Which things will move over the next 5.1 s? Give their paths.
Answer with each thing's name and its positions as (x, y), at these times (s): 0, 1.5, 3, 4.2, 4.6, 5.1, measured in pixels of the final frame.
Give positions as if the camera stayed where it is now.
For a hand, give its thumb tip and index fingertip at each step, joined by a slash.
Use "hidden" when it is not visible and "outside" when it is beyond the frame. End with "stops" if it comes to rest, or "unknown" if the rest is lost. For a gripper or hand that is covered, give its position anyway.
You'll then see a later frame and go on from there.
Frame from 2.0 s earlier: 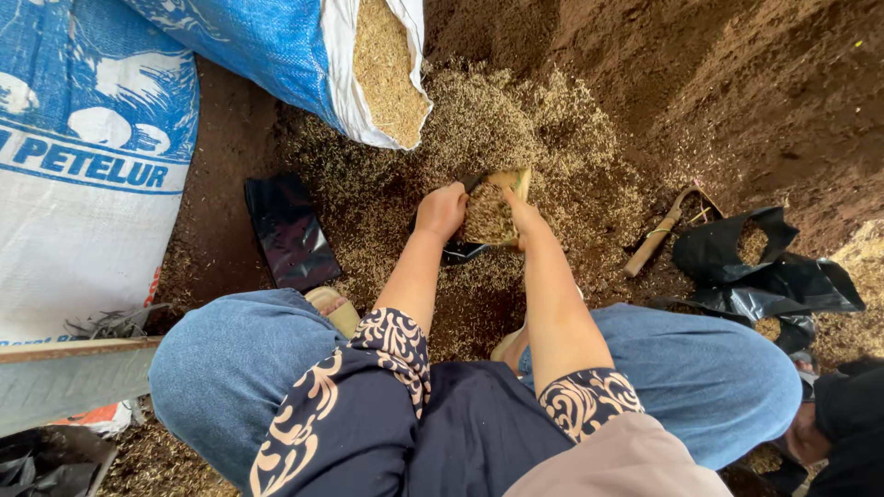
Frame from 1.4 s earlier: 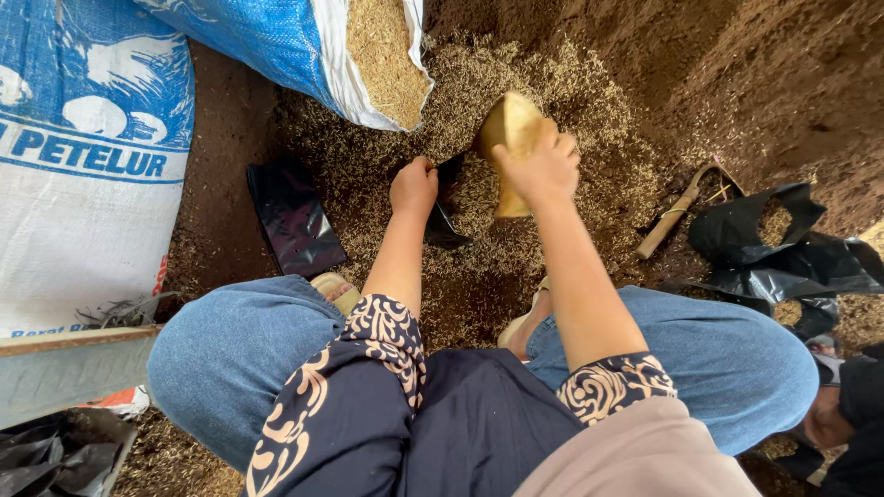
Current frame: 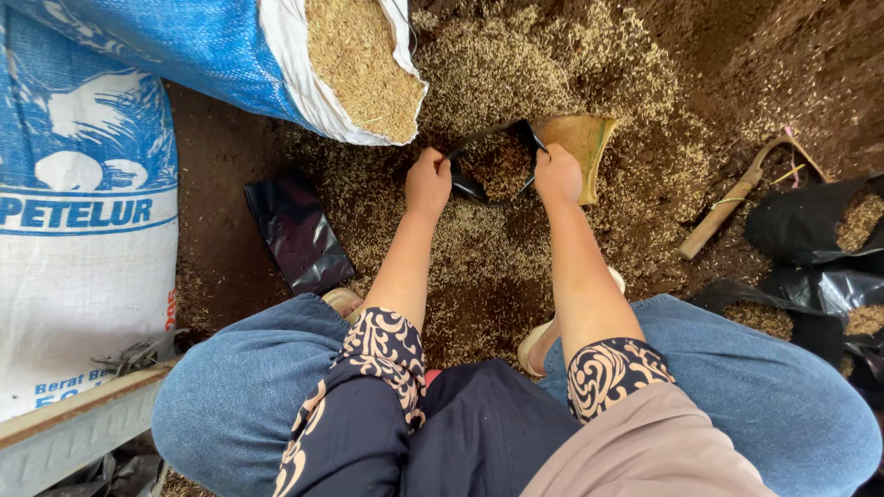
black plastic planting bag: (493, 163) (501, 151) (499, 188) (501, 184) (502, 186) (513, 180)
left hand: (447, 160)/(441, 165) (499, 290)/(515, 258) (461, 187)/(455, 197) (486, 198)/(484, 208) (472, 184)/(467, 196) (503, 163)/(493, 124)
right hand: (547, 150)/(546, 154) (493, 187)/(500, 185) (533, 181)/(549, 175) (492, 196)/(486, 170) (515, 189)/(514, 183) (542, 155)/(547, 154)

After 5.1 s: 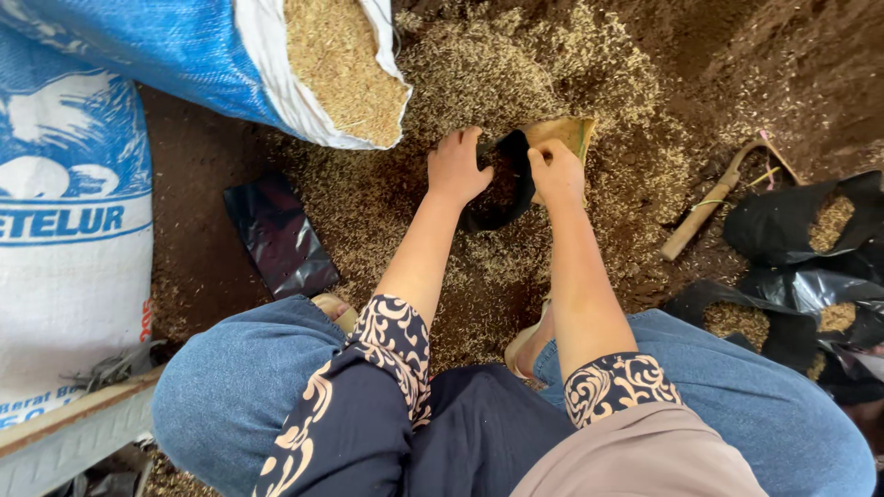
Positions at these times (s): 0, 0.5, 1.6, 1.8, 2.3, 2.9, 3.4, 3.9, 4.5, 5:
black plastic planting bag: (497, 184) (482, 186) (483, 201) (482, 206) (482, 214) (462, 191) (477, 178) (468, 183) (481, 176) (500, 190)
left hand: (487, 167)/(476, 127) (446, 204)/(441, 202) (484, 231)/(484, 232) (482, 238)/(482, 239) (447, 162)/(450, 182) (419, 171)/(416, 173) (461, 153)/(443, 144) (428, 194)/(427, 197) (488, 218)/(488, 215) (451, 201)/(443, 190)
right hand: (526, 158)/(532, 157) (516, 164)/(512, 154) (481, 237)/(482, 220) (475, 232)/(474, 207) (456, 223)/(458, 201) (452, 198)/(445, 186) (499, 170)/(527, 173) (511, 161)/(516, 164) (475, 180)/(482, 181) (522, 169)/(529, 156)

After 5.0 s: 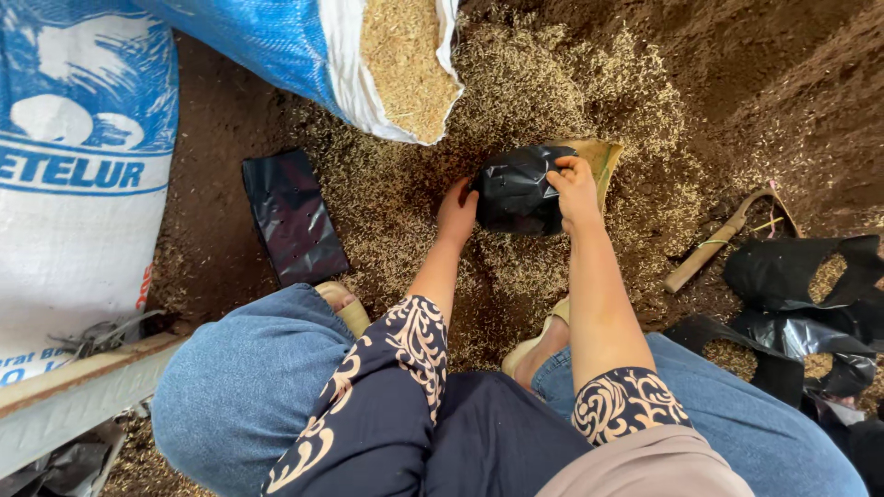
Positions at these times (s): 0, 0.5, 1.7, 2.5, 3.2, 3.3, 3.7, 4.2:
yellow plastic scoop: (594, 166) (594, 166) (594, 166) (594, 166) (583, 162) (576, 141) (532, 124) (546, 136)
black plastic planting bag: (519, 191) (509, 189) (497, 170) (475, 177) (486, 188) stops
left hand: (472, 194)/(465, 182) (455, 182)/(454, 180) (472, 165)/(459, 155) (440, 171)/(420, 180) (387, 151)/(344, 146) (392, 149)/(349, 144) (460, 91)/(442, 88) (478, 94)/(486, 99)
right hand: (549, 174)/(557, 161) (530, 171)/(546, 156) (503, 160)/(504, 158) (517, 177)/(533, 171) (608, 160)/(620, 160) (608, 141)/(615, 136) (553, 134)/(575, 105) (572, 124)/(585, 130)

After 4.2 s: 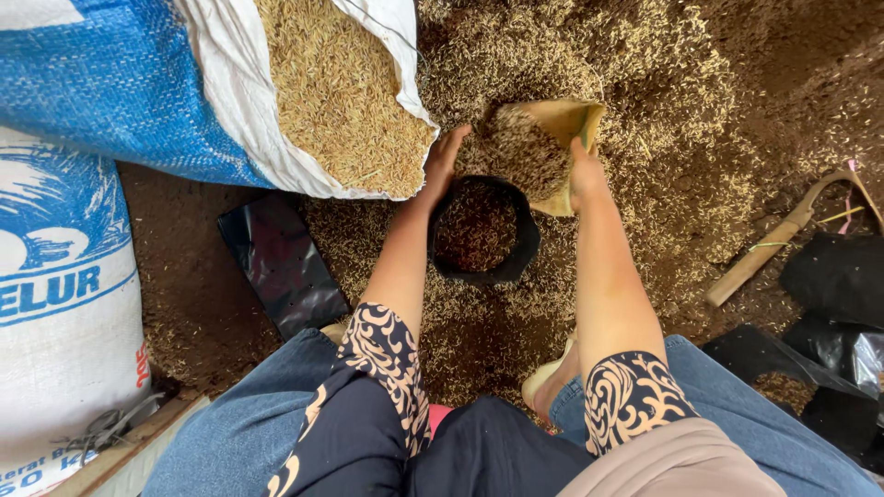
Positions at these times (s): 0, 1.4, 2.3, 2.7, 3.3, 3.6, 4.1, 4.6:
yellow plastic scoop: (546, 152) (610, 168) (643, 206) stops
black plastic planting bag: (482, 229) (474, 213) (474, 213) (478, 215) (461, 231) (468, 237) (467, 231) (610, 240)
left hand: (458, 129)/(472, 124) (448, 245)/(429, 254) (428, 245)/(427, 253) (442, 262)/(435, 271) (434, 258)/(427, 253) (436, 263)/(416, 266) (419, 245)/(418, 255) (529, 204)/(523, 232)
right hand: (574, 139)/(591, 139) (591, 187)/(700, 173) (521, 225)/(528, 225) (529, 226)/(534, 230) (502, 227)/(511, 229) (502, 238)/(527, 242) (502, 278)/(500, 270) (695, 285)/(690, 265)

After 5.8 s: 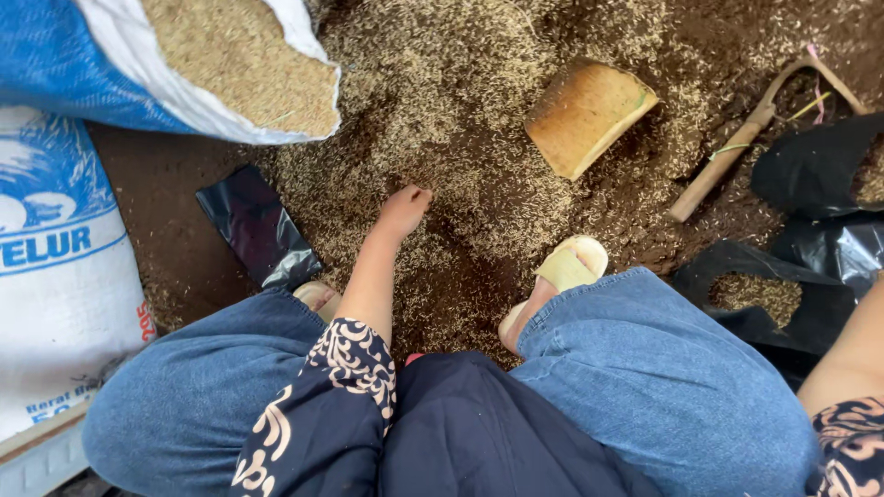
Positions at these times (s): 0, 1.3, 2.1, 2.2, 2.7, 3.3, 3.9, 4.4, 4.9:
left hand: (428, 191)/(424, 197) (371, 99)/(362, 112) (351, 71)/(338, 70) (358, 64)/(341, 64) (388, 129)/(386, 109) (362, 156)/(346, 143) (367, 157)/(347, 144) (397, 160)/(391, 152) (380, 199)/(359, 211)
right hand: (795, 127)/(812, 113) (415, 76)/(447, 67) (377, 32)/outside (375, 41)/(394, 9) (408, 147)/(410, 116) (360, 60)/(375, 2) (418, 133)/(423, 128) (417, 148)/(433, 129) (468, 188)/(494, 190)

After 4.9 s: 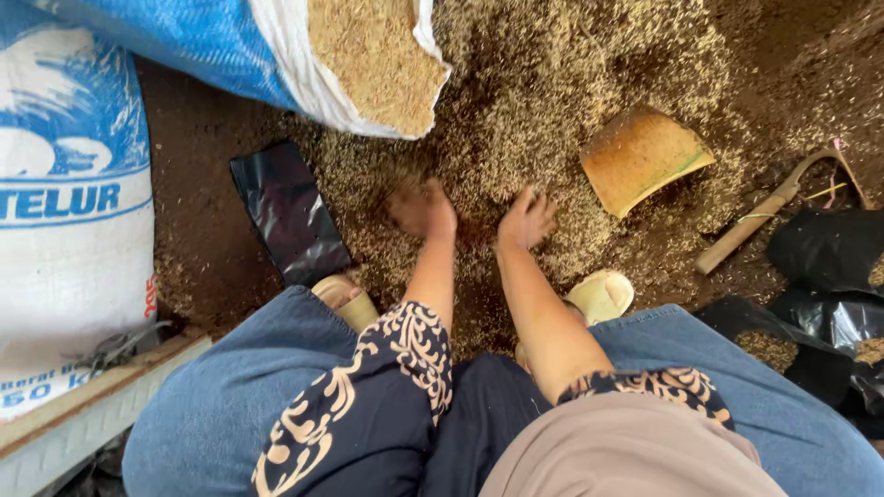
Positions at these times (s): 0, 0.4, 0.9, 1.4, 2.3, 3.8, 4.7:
flat folded black plastic bag: (290, 213) (290, 213) (290, 213) (290, 213) (290, 213) (470, 223) (475, 221)
left hand: (432, 178)/(398, 185) (403, 150)/(360, 153) (452, 166)/(435, 165) (405, 145)/(368, 135) (386, 175)/(360, 155) (464, 173)/(472, 161) (461, 169)/(468, 156)
right hand: (528, 187)/(546, 193) (538, 171)/(550, 180) (481, 188)/(479, 184) (546, 127)/(568, 123) (483, 166)/(488, 143) (485, 197)/(486, 161) (485, 195)/(479, 165)

